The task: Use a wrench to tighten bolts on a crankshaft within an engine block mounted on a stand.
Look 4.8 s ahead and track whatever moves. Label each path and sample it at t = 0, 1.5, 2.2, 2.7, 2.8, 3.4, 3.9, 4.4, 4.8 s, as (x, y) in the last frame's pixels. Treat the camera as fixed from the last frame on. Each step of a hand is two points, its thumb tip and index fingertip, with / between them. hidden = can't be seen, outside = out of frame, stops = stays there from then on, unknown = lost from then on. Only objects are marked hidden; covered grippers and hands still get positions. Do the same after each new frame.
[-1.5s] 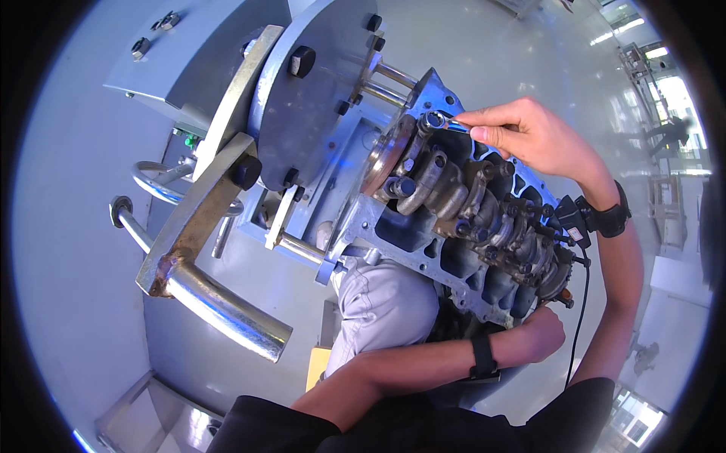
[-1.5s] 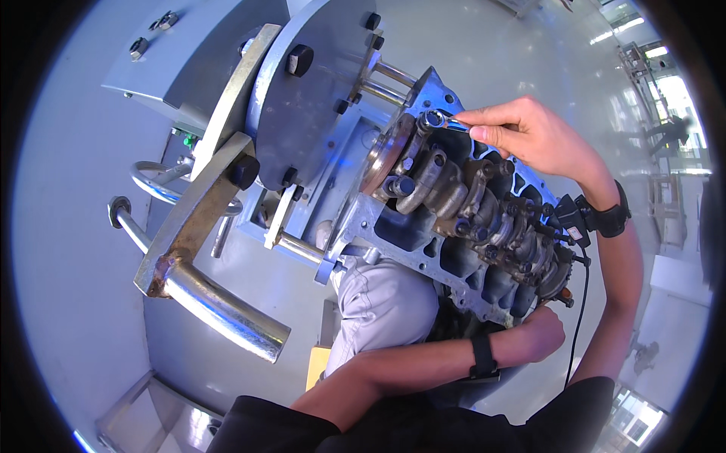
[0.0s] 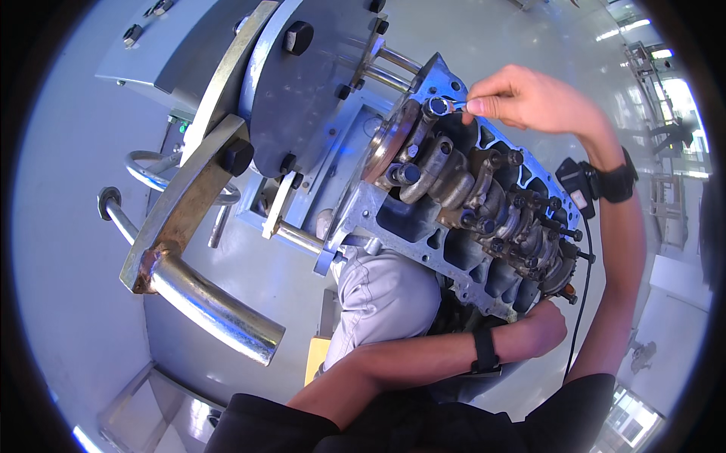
chrome combination wrench: (458, 106) (433, 81) (466, 118) (458, 111) (457, 107) (407, 56) (465, 114) (461, 112) (448, 85)
right hand: (467, 102)/(480, 119) (423, 57)/(441, 52) (485, 120)/(459, 104) (471, 113)/(450, 104) (469, 106)/(451, 98) (421, 50)/(439, 60) (486, 119)/(455, 103) (489, 117)/(451, 98) (461, 74)/(468, 57)

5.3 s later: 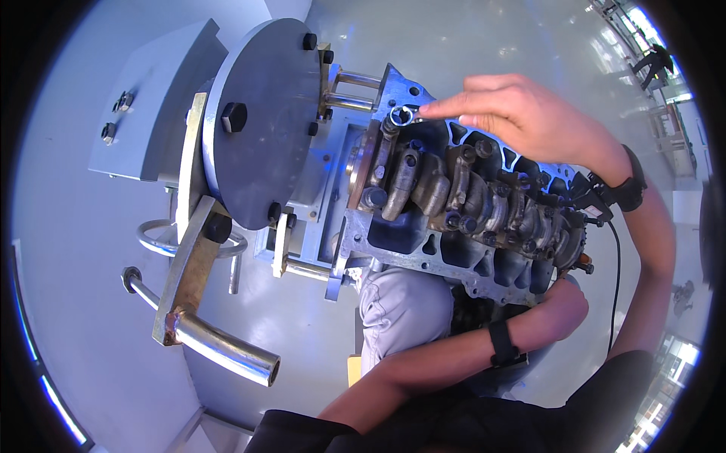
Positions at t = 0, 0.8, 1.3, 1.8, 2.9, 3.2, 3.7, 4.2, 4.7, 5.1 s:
chrome combination wrench: (431, 117) (406, 83) (433, 98) (432, 119) (435, 118) (420, 97) (434, 8) (437, 119) (438, 115) (391, 62)
right hand: (468, 116)/(432, 106) (418, 74)/(426, 50) (466, 95)/(428, 76) (468, 119)/(432, 112) (466, 122)/(432, 109) (446, 84)/(423, 75) (453, 48)/(452, 38) (479, 122)/(444, 109) (483, 118)/(445, 108) (401, 31)/(410, 16)

